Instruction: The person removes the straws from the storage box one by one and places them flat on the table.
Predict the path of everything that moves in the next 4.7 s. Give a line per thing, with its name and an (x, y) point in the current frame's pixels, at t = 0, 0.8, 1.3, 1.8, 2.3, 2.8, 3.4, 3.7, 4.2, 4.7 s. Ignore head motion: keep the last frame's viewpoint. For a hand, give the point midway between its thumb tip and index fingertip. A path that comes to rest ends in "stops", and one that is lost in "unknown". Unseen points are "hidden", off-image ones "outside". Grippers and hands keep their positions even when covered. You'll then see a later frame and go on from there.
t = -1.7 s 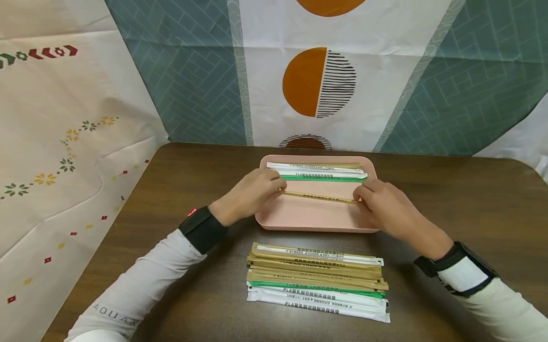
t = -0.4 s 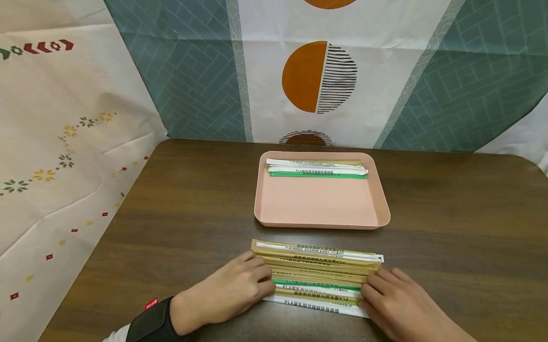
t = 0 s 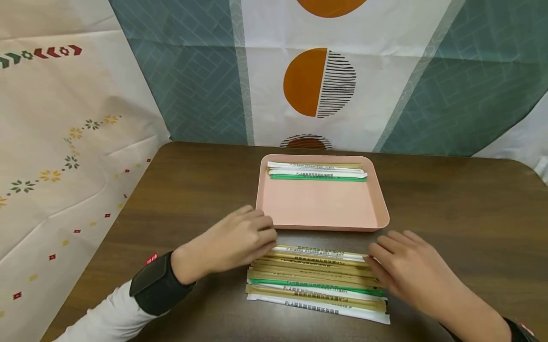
green wrapped straw: (318, 179) (318, 179) (317, 181) (316, 184) (321, 194) (315, 275) (312, 287) stops
left hand: (271, 245) (287, 177) (281, 176) (280, 181) (275, 193) (257, 271) (261, 285) (261, 265) (273, 187) (278, 182)
right hand: (368, 261) (354, 184) (348, 181) (349, 184) (360, 199) (364, 281) (359, 295) (360, 288) (363, 206) (351, 187)

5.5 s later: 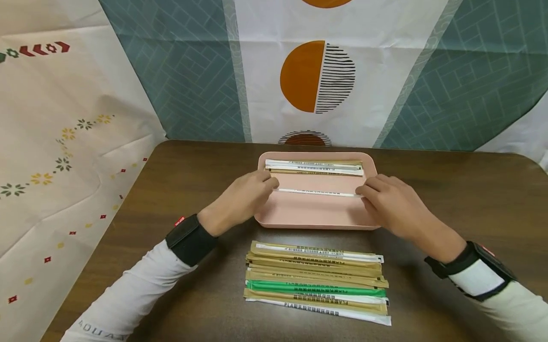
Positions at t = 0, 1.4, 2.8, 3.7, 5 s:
white paper-wrapped straw: (317, 193) (315, 286) stops
white paper-wrapped straw: (315, 167) (315, 167) (315, 167) (317, 178) (320, 275)
left hand: (270, 191) (262, 273) (281, 172) (277, 175) (274, 275)
right hand: (359, 199) (363, 280) (348, 177) (352, 181) (364, 289)

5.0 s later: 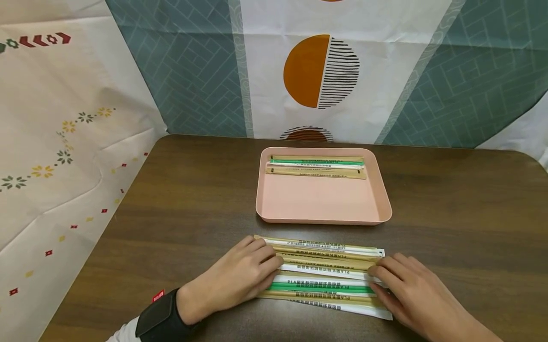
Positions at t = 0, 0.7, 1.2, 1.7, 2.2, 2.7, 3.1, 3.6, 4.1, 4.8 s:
brown paper-wrapped straw: (318, 174) (318, 174) (318, 174) (320, 183) (323, 193) (323, 247) (322, 269) (321, 276) (319, 282) (320, 281)
left hand: (277, 270) (279, 182) (281, 178) (278, 179) (274, 193) (262, 251) (263, 275) (264, 275) (266, 278) (273, 193)
right hand: (368, 284) (368, 196) (354, 184) (356, 186) (369, 201) (380, 257) (375, 281) (371, 285) (369, 292) (364, 212)

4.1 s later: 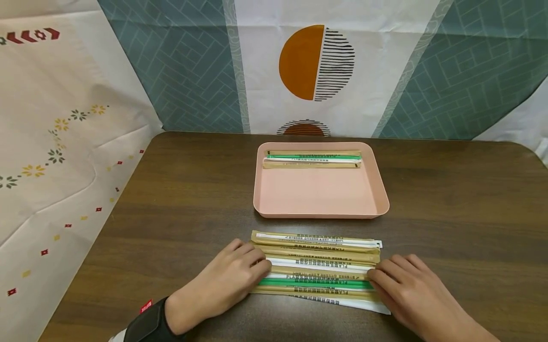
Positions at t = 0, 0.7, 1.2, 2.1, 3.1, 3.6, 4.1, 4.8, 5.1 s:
brown paper-wrapped straw: (311, 166) (311, 166) (311, 166) (317, 182) (318, 248) (317, 260) stops
left hand: (264, 272) (270, 188) (277, 175) (279, 179) (268, 260) (267, 263) (268, 234) (280, 163) (279, 162)
right hand: (368, 284) (362, 205) (345, 176) (351, 184) (369, 268) (365, 269) (372, 249) (355, 176) (347, 174)

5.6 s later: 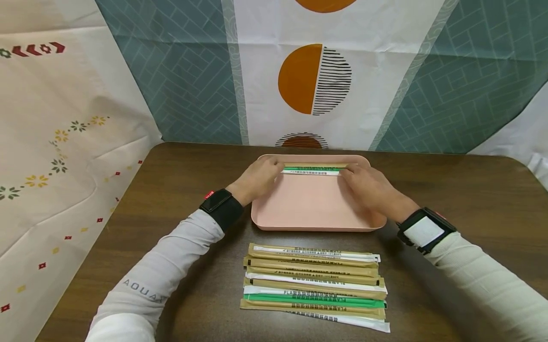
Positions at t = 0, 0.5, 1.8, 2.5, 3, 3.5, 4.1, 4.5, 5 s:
white paper-wrapped straw: (312, 173) (313, 181) (312, 270) (311, 274) stops
green wrapped straw: (313, 169) (313, 169) (313, 169) (313, 169) (313, 169) (312, 171) (313, 178) (313, 180) (310, 269)
left hand: (276, 171) (274, 177) (264, 271) (264, 263) (271, 182) (279, 172) (276, 174) (270, 179) (253, 267)
right hand: (344, 179) (347, 183) (352, 279) (354, 271) (350, 189) (335, 173) (343, 181) (347, 185) (356, 276)

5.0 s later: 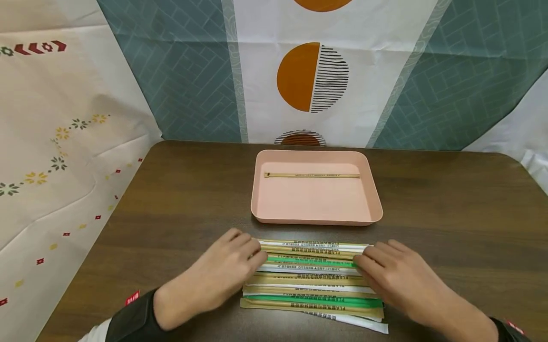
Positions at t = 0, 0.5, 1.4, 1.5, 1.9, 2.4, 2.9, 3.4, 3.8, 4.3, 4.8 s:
green wrapped straw: (310, 262) (304, 323) (305, 314) stops
brown paper-wrapped straw: (312, 175) (312, 175) (312, 175) (312, 175) (312, 175) (313, 175) (313, 182) (312, 190) (311, 222) (312, 277) hidden
left hand: (254, 261) (253, 319) (255, 312) (255, 292) (272, 191) (277, 175) (275, 179) (266, 191) (260, 222) (258, 281) unknown
right hand: (355, 268) (344, 337) (353, 323) (354, 309) (355, 204) (346, 182) (347, 186) (354, 194) (356, 226) (359, 285) unknown

